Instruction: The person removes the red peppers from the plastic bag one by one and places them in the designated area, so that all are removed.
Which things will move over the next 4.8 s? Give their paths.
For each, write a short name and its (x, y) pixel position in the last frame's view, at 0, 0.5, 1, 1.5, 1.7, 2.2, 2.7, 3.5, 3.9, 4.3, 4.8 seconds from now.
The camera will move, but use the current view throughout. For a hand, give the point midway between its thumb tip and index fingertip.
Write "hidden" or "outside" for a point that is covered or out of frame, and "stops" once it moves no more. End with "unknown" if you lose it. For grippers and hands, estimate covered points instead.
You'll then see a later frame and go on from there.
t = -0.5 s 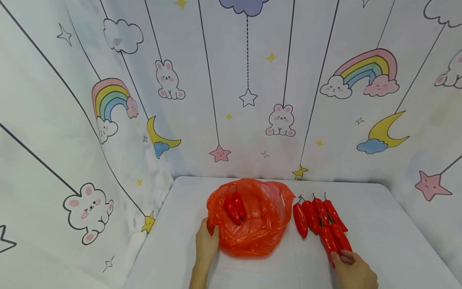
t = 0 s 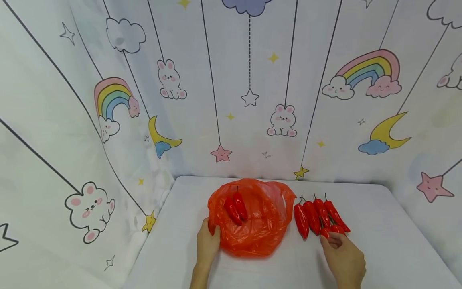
right hand: (329, 239) (306, 220) (281, 209) (261, 208) (256, 208) (249, 209) (246, 212) (248, 213) (248, 213) (251, 214) (254, 215)

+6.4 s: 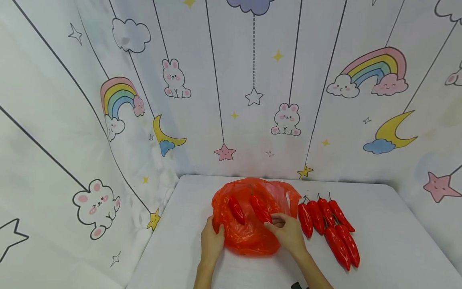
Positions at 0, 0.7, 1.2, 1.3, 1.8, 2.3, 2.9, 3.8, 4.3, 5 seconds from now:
red pepper: (261, 209) (277, 216) (288, 221) (291, 223) (304, 228) (312, 235) (321, 242) (321, 245) (320, 249) (320, 249)
right hand: (269, 221) (284, 229) (296, 234) (299, 236) (311, 243) (321, 251) (330, 259) (332, 264) (338, 255) (313, 224)

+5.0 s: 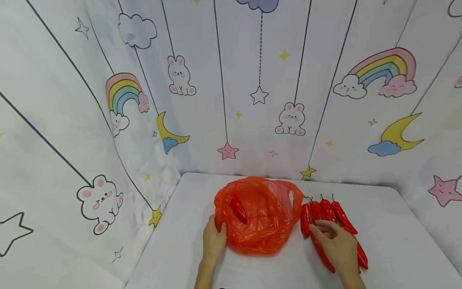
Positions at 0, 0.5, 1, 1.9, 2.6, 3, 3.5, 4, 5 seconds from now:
red pepper: (239, 210) (239, 210) (239, 210) (239, 210) (239, 208) (238, 208) (240, 208) (245, 208) (251, 208)
right hand: (316, 225) (293, 213) (267, 215) (249, 217) (245, 219) (245, 221) (246, 220) (251, 221) (258, 221)

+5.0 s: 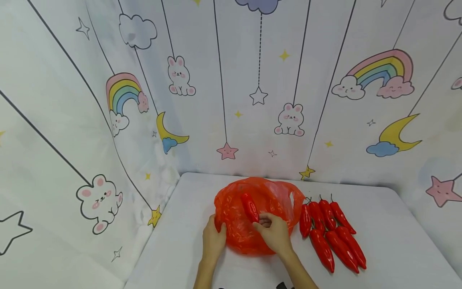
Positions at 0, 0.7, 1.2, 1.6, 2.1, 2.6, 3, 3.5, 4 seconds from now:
red pepper: (250, 208) (271, 207) (287, 215) (300, 222) (309, 234) (311, 242) (312, 248) (319, 251) (313, 249)
right hand: (257, 221) (276, 223) (293, 231) (305, 240) (314, 253) (318, 262) (320, 267) (326, 276) (322, 273)

